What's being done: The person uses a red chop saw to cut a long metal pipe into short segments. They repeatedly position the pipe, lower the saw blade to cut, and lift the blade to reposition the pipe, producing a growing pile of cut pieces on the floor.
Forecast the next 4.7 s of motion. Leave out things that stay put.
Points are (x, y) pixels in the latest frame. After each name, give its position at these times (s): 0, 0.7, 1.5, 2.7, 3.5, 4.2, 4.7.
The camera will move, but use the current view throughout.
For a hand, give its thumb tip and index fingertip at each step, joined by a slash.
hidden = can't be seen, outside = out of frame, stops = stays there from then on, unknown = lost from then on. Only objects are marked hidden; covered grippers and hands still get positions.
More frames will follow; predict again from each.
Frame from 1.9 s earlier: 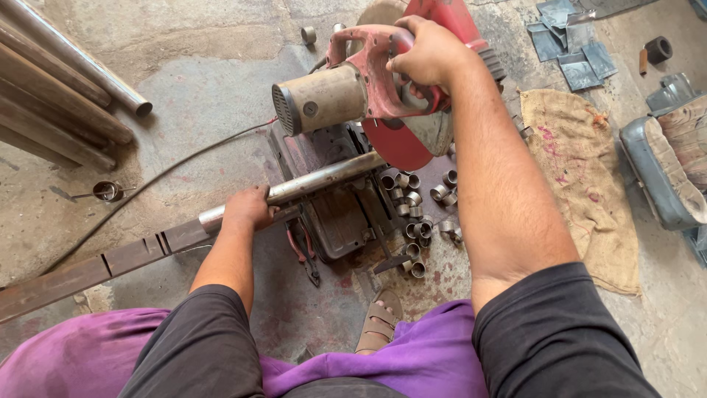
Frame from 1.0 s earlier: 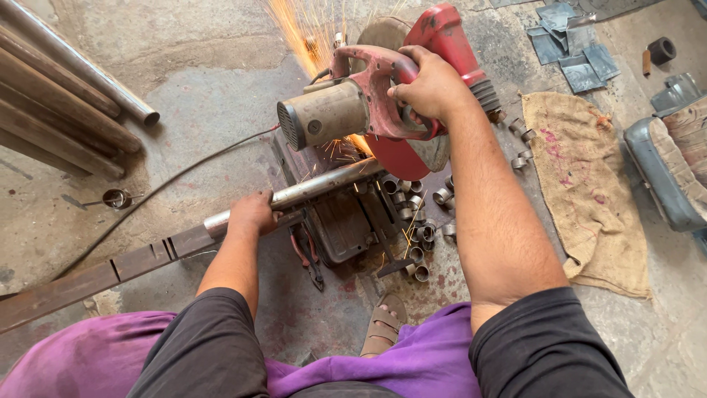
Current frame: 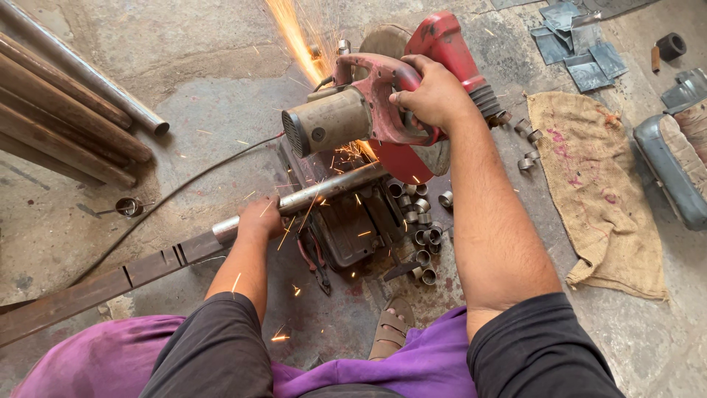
red chop saw: (381, 111) (384, 111) (384, 113) (386, 119) (385, 125) (385, 129) (385, 131)
right hand: (393, 101)/(403, 61) (395, 105)/(404, 65) (394, 108)/(404, 69) (399, 123)/(412, 82) (401, 133)/(412, 92) (401, 139)/(413, 100) (401, 142)/(413, 103)

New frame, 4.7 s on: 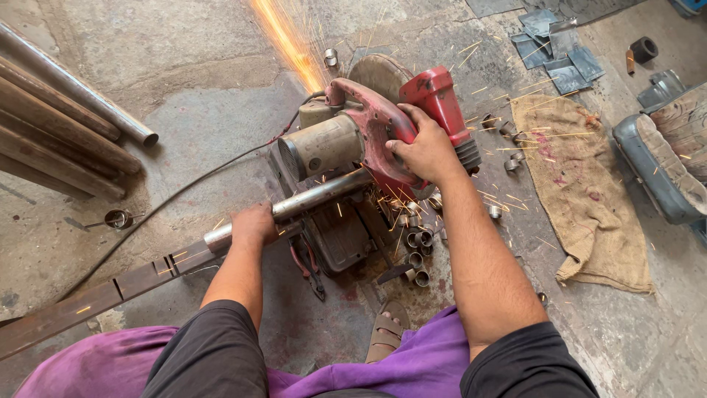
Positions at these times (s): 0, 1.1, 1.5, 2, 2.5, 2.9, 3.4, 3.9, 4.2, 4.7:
red chop saw: (371, 136) (372, 140) (372, 141) (372, 143) (373, 146) (367, 122) (361, 95) stops
shiny metal pipe: (289, 208) (291, 207) (290, 207) (290, 208) (291, 209) (287, 208) (278, 205) (291, 201) (318, 224) (297, 208)
left hand: (272, 227)/(267, 211) (273, 229)/(270, 210) (270, 226)/(269, 211) (274, 227)/(270, 211) (275, 227)/(271, 210) (260, 232)/(261, 210) (247, 237)/(238, 218) (265, 229)/(259, 207) (278, 238)/(284, 221) (274, 237)/(264, 213)
right hand: (387, 147)/(398, 107) (392, 157)/(403, 117) (393, 159)/(404, 120) (392, 161)/(405, 120) (394, 165)/(405, 127) (382, 114)/(389, 77) (364, 42)/(373, 31) (363, 41)/(375, 37) (364, 41)/(375, 46) (365, 39)/(375, 36)

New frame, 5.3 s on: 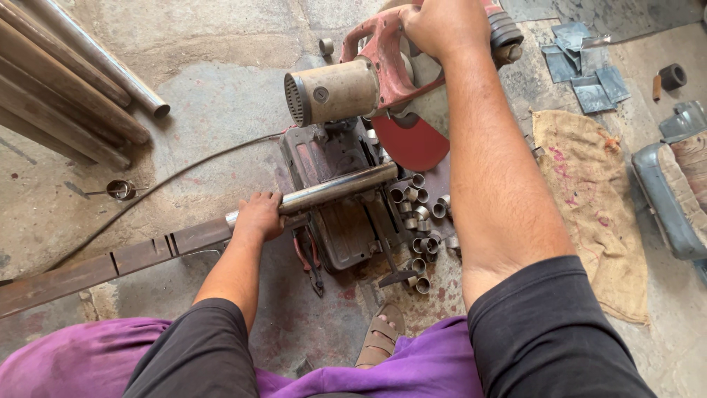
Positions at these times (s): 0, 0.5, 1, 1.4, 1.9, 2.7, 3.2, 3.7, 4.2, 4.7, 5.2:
red chop saw: (392, 80) (393, 91) (393, 100) (392, 108) (393, 111) (394, 111) (393, 112) (393, 114) stops
right hand: (406, 16)/(420, 7) (402, 48)/(412, 23) (402, 68)/(407, 48) (408, 90)/(418, 63) (404, 98)/(415, 70) (404, 98)/(416, 71) (404, 97)/(416, 70) (404, 99)/(416, 73) (404, 101)/(417, 74) (403, 103)/(415, 80) (407, 108)/(420, 81)

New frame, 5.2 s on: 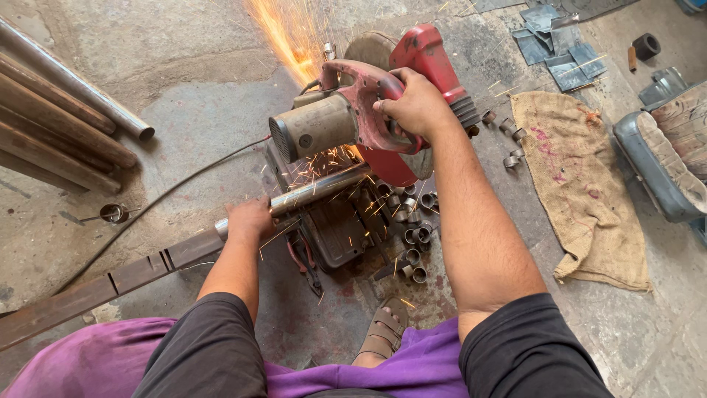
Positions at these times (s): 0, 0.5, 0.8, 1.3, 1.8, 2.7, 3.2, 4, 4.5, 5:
red chop saw: (367, 117) (369, 119) (368, 120) (368, 124) (369, 127) (370, 133) (371, 136) (371, 139) stops
right hand: (375, 108)/(387, 80) (379, 115)/(388, 86) (378, 117)/(388, 86) (380, 125)/(389, 94) (382, 130)/(391, 100) (384, 141)/(395, 111) (385, 146)/(396, 116) (386, 152)/(398, 121) (387, 154)/(398, 123) (392, 163)/(399, 132)

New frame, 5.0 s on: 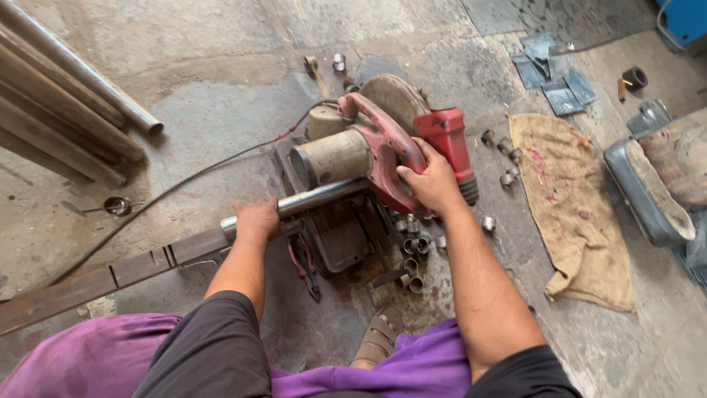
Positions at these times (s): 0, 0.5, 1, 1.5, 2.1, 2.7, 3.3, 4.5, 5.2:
red chop saw: (378, 151) (376, 100) (374, 101) (375, 106) (370, 106) (370, 110) (373, 114) (374, 121) (374, 121)
left hand: (272, 223)/(272, 206) (273, 223)/(266, 199) (289, 217)/(290, 196) (278, 225)/(278, 202) (279, 221)/(282, 195) (281, 221)/(275, 203) stops
right hand: (398, 171)/(407, 140) (383, 65)/(388, 52) (379, 71)/(385, 48) (381, 78)/(387, 56) (378, 79)/(384, 54) (379, 82)/(383, 62) (383, 96)/(393, 77) (383, 109)/(392, 96) (384, 110)/(393, 99)

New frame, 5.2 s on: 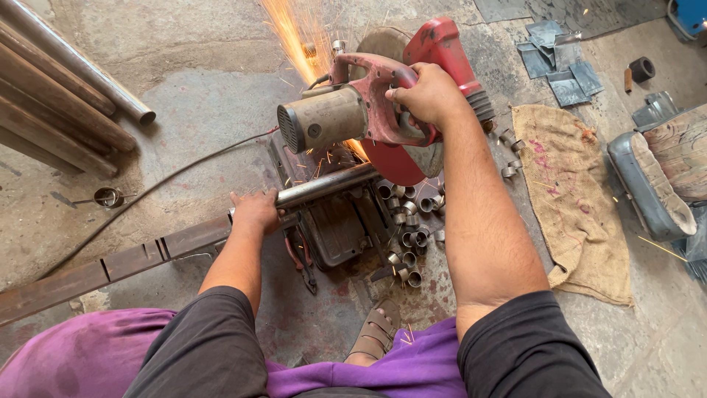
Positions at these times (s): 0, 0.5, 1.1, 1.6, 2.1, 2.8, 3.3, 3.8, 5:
red chop saw: (378, 109) (378, 111) (378, 113) (378, 114) (379, 115) (379, 119) (377, 121) (376, 124) (377, 130)
right hand: (388, 97)/(398, 86) (388, 99)/(396, 89) (388, 101)/(397, 90) (388, 103)/(397, 92) (389, 107)/(399, 96) (391, 112)/(400, 97) (391, 118)/(400, 100) (390, 123)/(400, 104) (390, 134)/(402, 112)

